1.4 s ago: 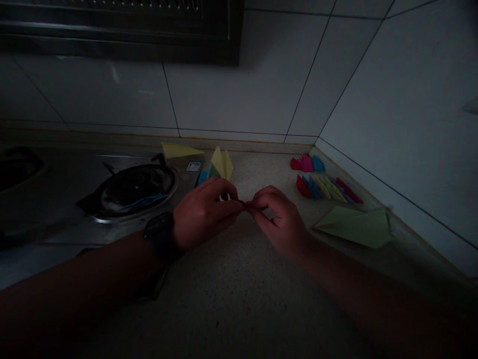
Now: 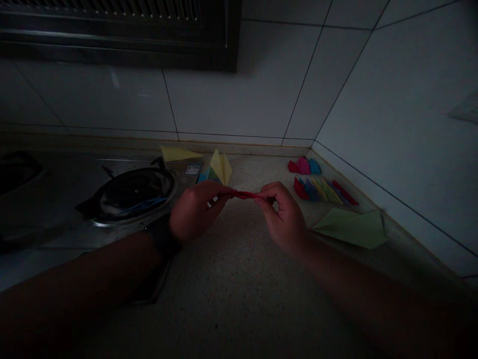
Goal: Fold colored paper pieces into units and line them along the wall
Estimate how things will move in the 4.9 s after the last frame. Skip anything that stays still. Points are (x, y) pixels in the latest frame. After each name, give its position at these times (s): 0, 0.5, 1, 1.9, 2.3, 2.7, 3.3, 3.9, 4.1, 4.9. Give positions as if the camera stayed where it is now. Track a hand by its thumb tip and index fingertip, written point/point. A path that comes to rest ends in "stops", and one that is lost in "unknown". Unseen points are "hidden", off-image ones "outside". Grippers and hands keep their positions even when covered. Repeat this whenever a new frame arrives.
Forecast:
red folded paper unit: (244, 195) (241, 193) (243, 194) (242, 195) (293, 168) (295, 184) (296, 187) stops
left hand: (229, 198)/(236, 194) (225, 190)/(227, 181) (227, 189)/(229, 187) (229, 190)/(225, 170) (229, 196)/(233, 187) (234, 207)/(239, 206) (235, 211)/(239, 212) (234, 213)/(239, 215) stops
right hand: (259, 198)/(259, 201) (251, 211)/(253, 202) (263, 204)/(260, 201) (260, 218)/(250, 212) (300, 212)/(296, 183) (298, 214)/(298, 199) (296, 212)/(298, 200) (295, 211)/(299, 202) (297, 211)/(302, 204) (298, 208)/(299, 200)

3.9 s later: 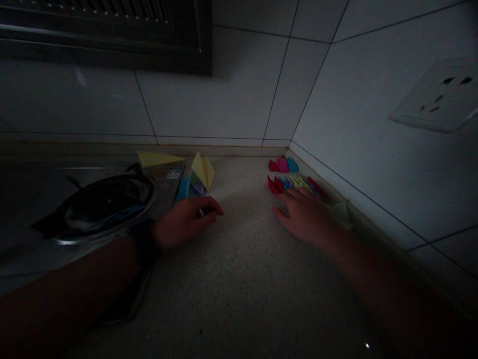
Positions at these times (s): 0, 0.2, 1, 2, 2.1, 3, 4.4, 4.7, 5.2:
purple folded paper unit: (197, 185) (197, 185) (197, 185) (197, 185) (197, 185) hidden (244, 226) stops
left hand: (216, 215)/(221, 216) (216, 215)/(221, 217) (217, 216)/(221, 218) (236, 262)/(230, 262) (233, 256)/(229, 257) (201, 203)/(205, 199) (244, 218)/(241, 220) (244, 219)/(242, 222) (245, 225)/(240, 232)
right hand: (275, 208)/(278, 199) (276, 207)/(281, 200) (277, 205)/(278, 197) (255, 237)/(249, 238) (256, 237)/(249, 236) (254, 237)/(250, 238) (248, 231)/(248, 230) (248, 233)/(255, 234) (250, 230)/(255, 231)

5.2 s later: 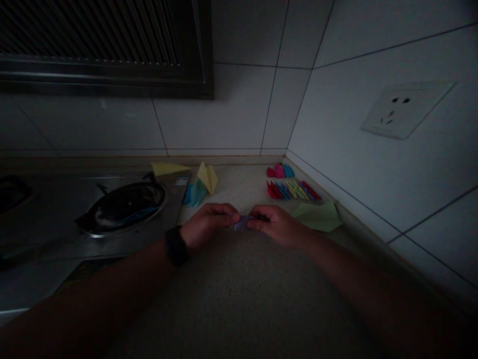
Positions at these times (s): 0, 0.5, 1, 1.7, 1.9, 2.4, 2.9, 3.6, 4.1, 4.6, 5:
purple folded paper unit: (243, 221) (243, 217) (243, 216) (244, 220) (246, 222) (243, 217) (245, 223) (241, 217) (245, 209) (242, 215) (244, 217)
left hand: (240, 218)/(236, 225) (237, 209)/(233, 218) (239, 213)/(236, 218) (243, 222)/(241, 224) (244, 223)/(243, 225) (242, 216)/(239, 220) (244, 226)/(242, 228) (241, 219)/(237, 221) (236, 204)/(238, 220) (235, 206)/(233, 211) (238, 209)/(235, 214)
right hand: (245, 225)/(251, 227) (247, 219)/(253, 225) (248, 219)/(251, 222) (248, 219)/(247, 220) (250, 221)/(248, 222) (250, 218)/(248, 215) (250, 221)/(249, 223) (249, 221)/(250, 218) (259, 213)/(256, 211) (257, 220)/(251, 215) (251, 216)/(251, 218)

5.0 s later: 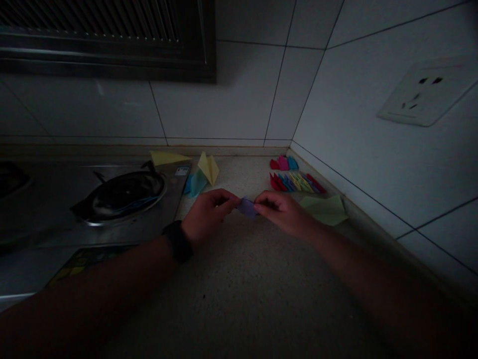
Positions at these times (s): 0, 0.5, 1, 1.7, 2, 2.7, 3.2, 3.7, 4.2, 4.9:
left hand: (240, 200)/(237, 205) (248, 212)/(245, 216) (248, 208)/(246, 211) (248, 216)/(246, 222) (248, 218)/(247, 225) (251, 223)/(248, 229) (249, 218)/(246, 220) (250, 226)/(248, 227) (245, 209)/(241, 213) (243, 214)/(242, 202)
right hand: (255, 207)/(254, 210) (252, 213)/(253, 217) (252, 211)/(251, 212) (251, 216)/(251, 219) (250, 216)/(250, 218) (252, 221)/(249, 214) (251, 218)/(246, 211) (249, 224)/(250, 220) (252, 211)/(253, 212) (258, 210)/(257, 208)

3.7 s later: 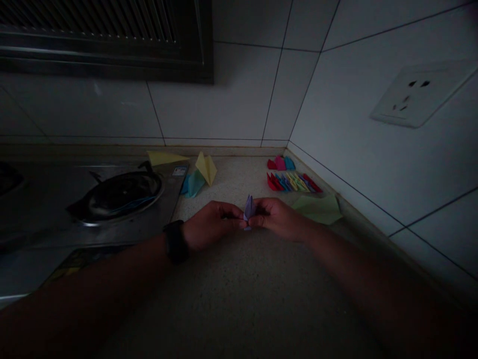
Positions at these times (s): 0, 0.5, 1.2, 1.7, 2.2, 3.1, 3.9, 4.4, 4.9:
purple folded paper unit: (249, 209) (243, 199) (245, 208) (248, 205) (249, 206) (245, 204) stops
left hand: (247, 225)/(245, 227) (242, 208)/(238, 213) (240, 214)/(239, 202) (241, 209)/(241, 209) (242, 211)/(241, 211) (238, 208)/(238, 200) (235, 204)/(233, 198) (241, 210)/(243, 208) (240, 208)/(238, 212)
right hand: (246, 223)/(247, 219) (249, 211)/(250, 211) (255, 210)/(254, 207) (258, 206)/(257, 205) (258, 207)/(257, 207) (258, 210)/(257, 208) (257, 217)/(256, 214) (254, 212)/(256, 210) (251, 215)/(253, 216)

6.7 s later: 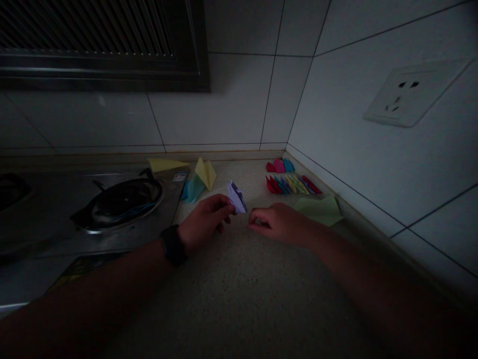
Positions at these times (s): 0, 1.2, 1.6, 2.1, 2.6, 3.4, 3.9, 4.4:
purple folded paper unit: (237, 198) (268, 157) (266, 161) (270, 165) (271, 167) stops
left hand: (236, 207)/(233, 209) (267, 161)/(265, 164) (265, 166)/(262, 169) (268, 167)/(265, 170) (271, 168)/(266, 173) (271, 171)/(265, 167) (273, 173)/(272, 168) (271, 175)/(272, 168)

